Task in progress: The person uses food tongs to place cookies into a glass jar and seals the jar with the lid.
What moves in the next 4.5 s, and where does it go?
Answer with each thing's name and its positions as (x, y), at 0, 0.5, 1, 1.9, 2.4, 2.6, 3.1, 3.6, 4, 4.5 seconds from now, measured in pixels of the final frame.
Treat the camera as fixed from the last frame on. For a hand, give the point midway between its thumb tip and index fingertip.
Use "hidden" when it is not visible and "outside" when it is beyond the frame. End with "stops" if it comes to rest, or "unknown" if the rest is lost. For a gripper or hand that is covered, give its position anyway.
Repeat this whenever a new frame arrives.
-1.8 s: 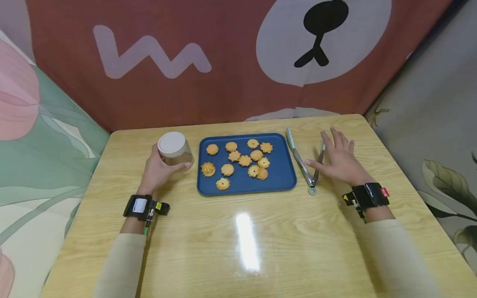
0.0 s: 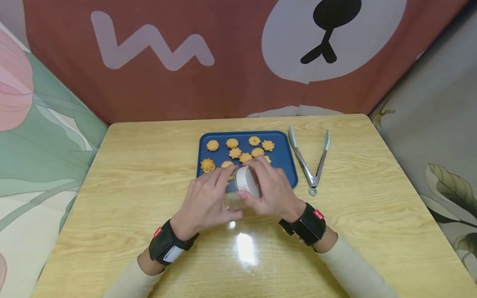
clear glass jar: (233, 190) (228, 197) (229, 183) (230, 190) (229, 190) (230, 185) (208, 163) (180, 150) (176, 152) (177, 154)
round white jar lid: (247, 183) (244, 192) (245, 182) (246, 188) (247, 188) (257, 181) (259, 188) (253, 202) (252, 208) (252, 210)
left hand: (243, 188) (241, 194) (236, 182) (238, 190) (236, 188) (234, 185) (215, 163) (187, 148) (182, 148) (181, 149)
right hand: (244, 179) (240, 187) (242, 178) (243, 188) (245, 189) (254, 184) (258, 189) (255, 202) (254, 206) (253, 211)

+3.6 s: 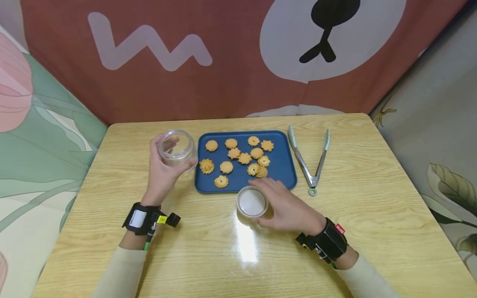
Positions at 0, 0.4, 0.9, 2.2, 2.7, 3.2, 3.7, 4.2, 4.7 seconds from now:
metal tongs with light blue tips: (311, 165) (311, 165) (311, 165) (311, 165) (310, 163) (310, 163) (320, 145) (316, 146) (305, 154)
right hand: (253, 203) (252, 206) (251, 212) (300, 148) (314, 149) (316, 149) (322, 137) (312, 139) (300, 150)

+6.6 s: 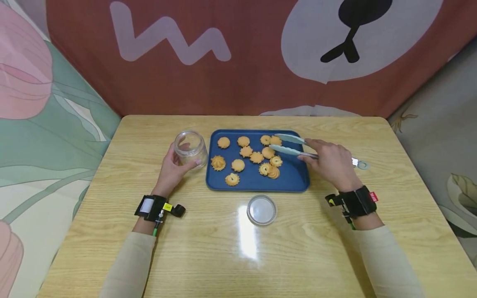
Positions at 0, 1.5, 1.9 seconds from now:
metal tongs with light blue tips: (313, 151) (264, 144) (251, 142)
star-shaped cookie: (276, 142) (222, 139) (208, 139)
right hand: (305, 149) (254, 144) (240, 142)

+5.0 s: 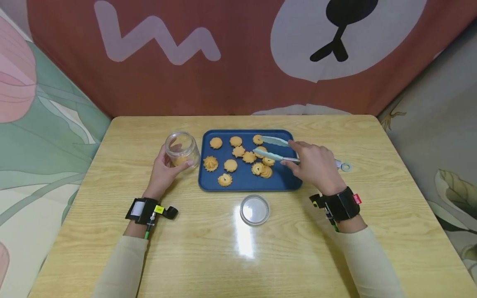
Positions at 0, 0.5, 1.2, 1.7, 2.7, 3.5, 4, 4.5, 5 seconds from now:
metal tongs with light blue tips: (298, 155) (299, 159) (298, 158) (299, 155) (278, 148) (245, 144) (225, 141) (220, 142) (228, 139)
round golden cookie: (261, 151) (261, 151) (261, 151) (260, 146) (236, 139) (202, 139) (184, 138) (178, 138) hidden
right hand: (287, 153) (288, 158) (289, 157) (288, 153) (266, 145) (234, 144) (215, 141) (209, 141) (218, 139)

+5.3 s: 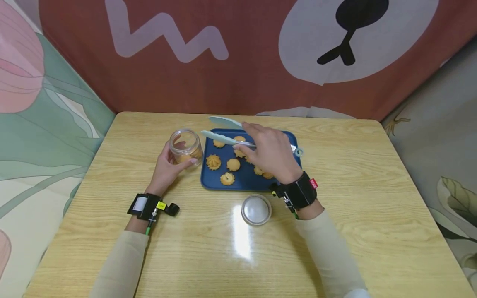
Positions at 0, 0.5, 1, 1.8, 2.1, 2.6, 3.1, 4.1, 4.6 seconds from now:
metal tongs with light blue tips: (250, 137) (279, 141) (294, 153) (307, 166) (311, 168) (313, 170) (315, 167) (308, 159) (294, 150)
swirled cookie with dark center: (272, 161) (272, 161) (272, 161) (272, 160) (275, 161) (275, 161) (276, 162) (268, 152) (253, 145)
right hand: (240, 135) (269, 139) (285, 150) (296, 164) (301, 165) (303, 168) (305, 167) (297, 157) (283, 150)

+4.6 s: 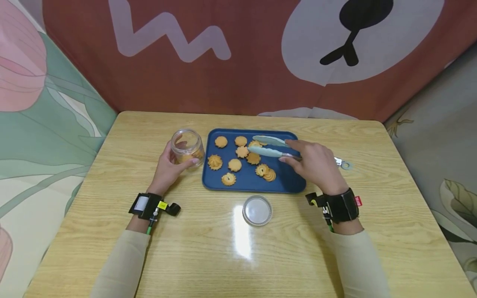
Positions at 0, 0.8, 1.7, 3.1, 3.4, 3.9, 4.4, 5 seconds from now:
metal tongs with light blue tips: (296, 151) (268, 142) (232, 138) (247, 137) (265, 140) (286, 155) (296, 168) (299, 176)
swirled cookie with dark center: (255, 146) (227, 139) (191, 134) hidden hidden hidden hidden hidden
right hand: (285, 151) (257, 142) (221, 137) (236, 136) (254, 138) (275, 153) (286, 168) (288, 175)

